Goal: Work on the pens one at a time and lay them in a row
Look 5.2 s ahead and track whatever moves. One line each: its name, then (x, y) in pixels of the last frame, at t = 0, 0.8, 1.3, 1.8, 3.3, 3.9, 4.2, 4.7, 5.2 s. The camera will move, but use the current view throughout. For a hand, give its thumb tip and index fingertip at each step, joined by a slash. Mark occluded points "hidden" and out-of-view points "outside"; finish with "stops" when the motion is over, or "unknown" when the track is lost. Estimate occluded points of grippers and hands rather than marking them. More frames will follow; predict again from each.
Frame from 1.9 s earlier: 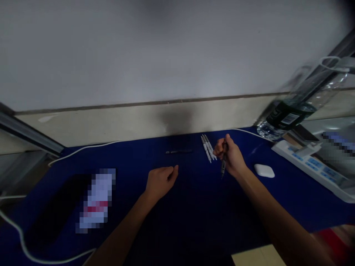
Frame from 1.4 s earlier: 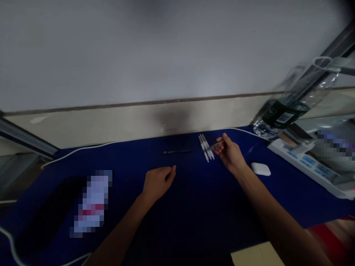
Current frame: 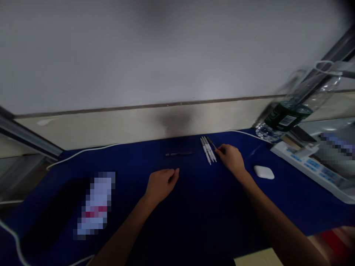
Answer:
black pen: (179, 154) (179, 154) (179, 154) (179, 156) (183, 168) stops
left hand: (178, 169)/(169, 184) (179, 169)/(169, 184) (178, 169)/(170, 183) (178, 170)/(170, 184) (178, 170)/(179, 167) (179, 169)/(181, 168) stops
right hand: (217, 150)/(216, 152) (216, 148)/(216, 152) (189, 166)/(180, 160) (190, 165)/(181, 160) (187, 172)/(179, 169) (187, 171)/(181, 170) (187, 170)/(186, 173) (188, 173)/(186, 169) (185, 174)/(185, 170)

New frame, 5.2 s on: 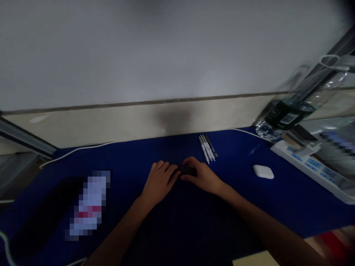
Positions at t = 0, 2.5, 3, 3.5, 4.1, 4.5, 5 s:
black pen: (181, 169) (167, 158) (166, 157) (170, 161) (175, 165) stops
left hand: (178, 170)/(177, 169) (166, 157)/(160, 170) (164, 156)/(160, 170) (169, 159)/(165, 169) (172, 163)/(171, 166) (167, 165)/(169, 167) (167, 166)/(169, 168)

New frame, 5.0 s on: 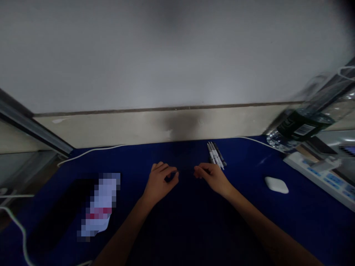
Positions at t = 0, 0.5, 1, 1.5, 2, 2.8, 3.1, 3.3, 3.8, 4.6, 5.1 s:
left hand: (175, 171)/(177, 173) (175, 171)/(177, 173) (175, 171)/(177, 173) (176, 172)/(177, 173) (176, 173)/(177, 174) (178, 172)/(178, 174) (184, 175)/(181, 178) (182, 173)/(180, 176) (178, 169)/(176, 172) stops
right hand: (193, 166)/(195, 177) (193, 168)/(193, 173) (193, 168)/(194, 172) (195, 166)/(197, 176) (193, 168)/(196, 179) (192, 170)/(194, 178) (189, 176)/(193, 185) (196, 165)/(191, 170) (204, 158)/(206, 168) (204, 160)/(201, 162) (201, 163)/(197, 165)

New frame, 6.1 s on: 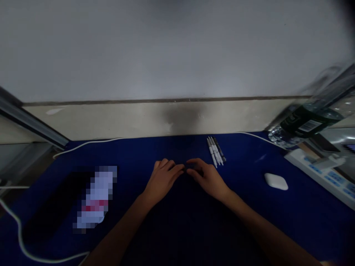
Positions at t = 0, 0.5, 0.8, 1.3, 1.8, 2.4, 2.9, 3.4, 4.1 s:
right hand: (187, 169)/(186, 166) (186, 172)/(188, 172) (187, 171)/(188, 172) (187, 170)/(189, 178) (186, 172)/(189, 181) (187, 171)/(184, 171) (186, 172)/(184, 172) (187, 173)/(186, 181) (182, 174)/(181, 186)

